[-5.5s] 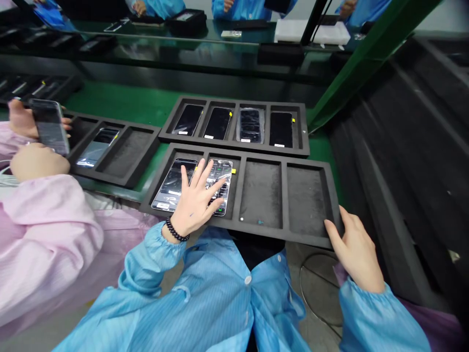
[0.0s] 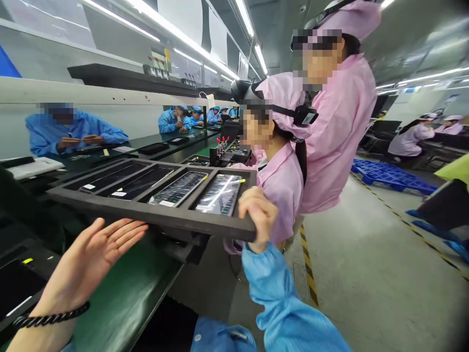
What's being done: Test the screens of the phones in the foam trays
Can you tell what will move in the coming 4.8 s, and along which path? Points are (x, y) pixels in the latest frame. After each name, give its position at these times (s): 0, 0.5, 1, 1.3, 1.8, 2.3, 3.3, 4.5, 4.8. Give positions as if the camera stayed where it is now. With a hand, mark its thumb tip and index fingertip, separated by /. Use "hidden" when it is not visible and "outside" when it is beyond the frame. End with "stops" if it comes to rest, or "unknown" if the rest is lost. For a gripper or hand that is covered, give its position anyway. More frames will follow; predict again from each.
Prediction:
black foam tray with four phones: (158, 194) (52, 349) outside outside outside outside outside stops

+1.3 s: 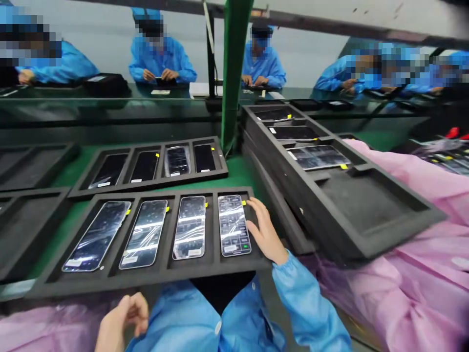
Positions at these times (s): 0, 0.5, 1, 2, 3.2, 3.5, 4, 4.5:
black foam tray with four phones: (165, 235) (169, 222) (174, 217) (160, 224) stops
left hand: (135, 289)/(144, 314) (148, 247)/(141, 219) (140, 240)/(137, 222) (207, 206)/(201, 178) (181, 219)/(185, 203) (171, 223)/(184, 220) (182, 207)/(186, 194) (171, 209)/(176, 192)
right hand: (251, 220)/(248, 204) (250, 196)/(256, 189) (249, 191)/(250, 184) (246, 210)/(237, 203) (236, 208)/(230, 202) (236, 204)/(229, 212) (228, 200)/(225, 189) (248, 204)/(247, 182)

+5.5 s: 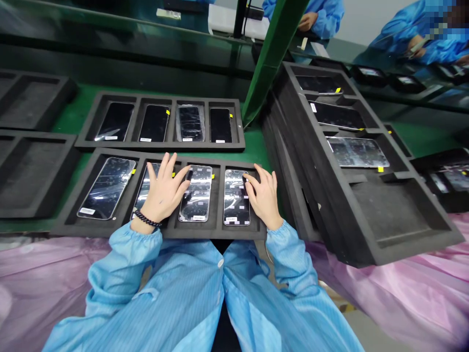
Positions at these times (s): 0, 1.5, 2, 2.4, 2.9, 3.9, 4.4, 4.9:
left hand: (187, 180)/(190, 169) (189, 190)/(194, 178) (191, 195)/(196, 182) (194, 195)/(200, 179) (174, 213)/(186, 197) (188, 211)/(198, 194) (173, 219)/(190, 199) (176, 219)/(188, 197)
right hand: (247, 184)/(242, 178) (237, 209)/(232, 198) (240, 208)/(234, 199) (244, 208)/(239, 197) (238, 219)/(233, 209) (233, 231)/(226, 223) (253, 231)/(245, 226) (207, 222)/(204, 208)

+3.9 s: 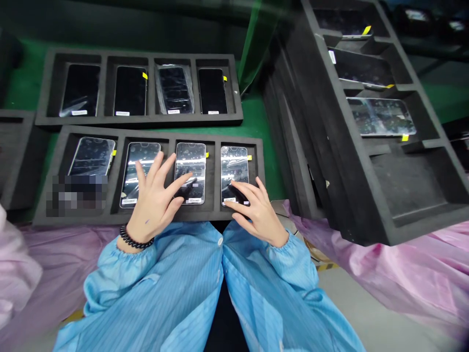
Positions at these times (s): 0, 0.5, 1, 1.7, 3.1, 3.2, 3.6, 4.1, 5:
left hand: (181, 195)/(192, 175) (165, 204)/(183, 182) (169, 203)/(180, 179) (170, 207)/(178, 183) (186, 217)/(197, 200) (192, 223)/(201, 203) (177, 178)/(189, 161) (196, 157)/(202, 146) (201, 160)/(205, 146)
right hand: (233, 212)/(225, 204) (254, 211)/(245, 206) (204, 204)/(200, 190) (202, 211)/(198, 205) (226, 207)/(218, 203) (223, 209)/(216, 205) (244, 175)/(236, 170) (225, 159)/(222, 152) (220, 160)/(221, 153)

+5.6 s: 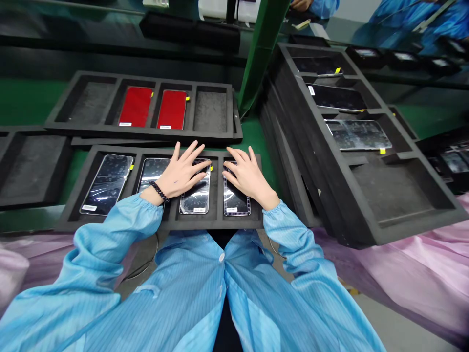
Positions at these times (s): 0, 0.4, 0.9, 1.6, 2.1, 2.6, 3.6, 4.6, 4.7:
left hand: (206, 172)/(210, 162) (190, 170)/(192, 161) (199, 173)/(202, 162) (191, 174)/(197, 162) (203, 172)/(207, 162) (190, 172)/(190, 163) (196, 173)/(192, 165) (196, 219)/(188, 199) (196, 222)/(187, 201)
right hand: (223, 171)/(224, 167) (236, 171)/(234, 166) (243, 168)/(243, 166) (244, 169)/(242, 166) (245, 169)/(242, 166) (245, 169)/(243, 166) (247, 173)/(244, 168) (247, 212)/(244, 202) (247, 214)/(245, 205)

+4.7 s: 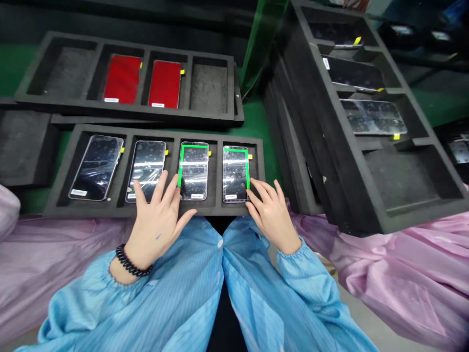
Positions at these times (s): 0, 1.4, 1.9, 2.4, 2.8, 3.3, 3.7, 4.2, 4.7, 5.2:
left hand: (194, 208)/(184, 187) (191, 217)/(183, 201) (190, 217)/(182, 197) (196, 217)/(183, 197) (209, 218)/(209, 197) (189, 214)/(182, 196) (190, 215)/(185, 196) (190, 217)/(189, 197) (203, 216)/(205, 197) (203, 217)/(205, 197)
right hand: (247, 202)/(245, 192) (251, 209)/(246, 202) (251, 209)/(247, 202) (250, 207)/(246, 202) (251, 208)/(247, 202) (251, 208)/(246, 202) (251, 208)/(247, 202) (252, 208)/(247, 202) (240, 208)/(237, 203) (230, 213)/(223, 204)

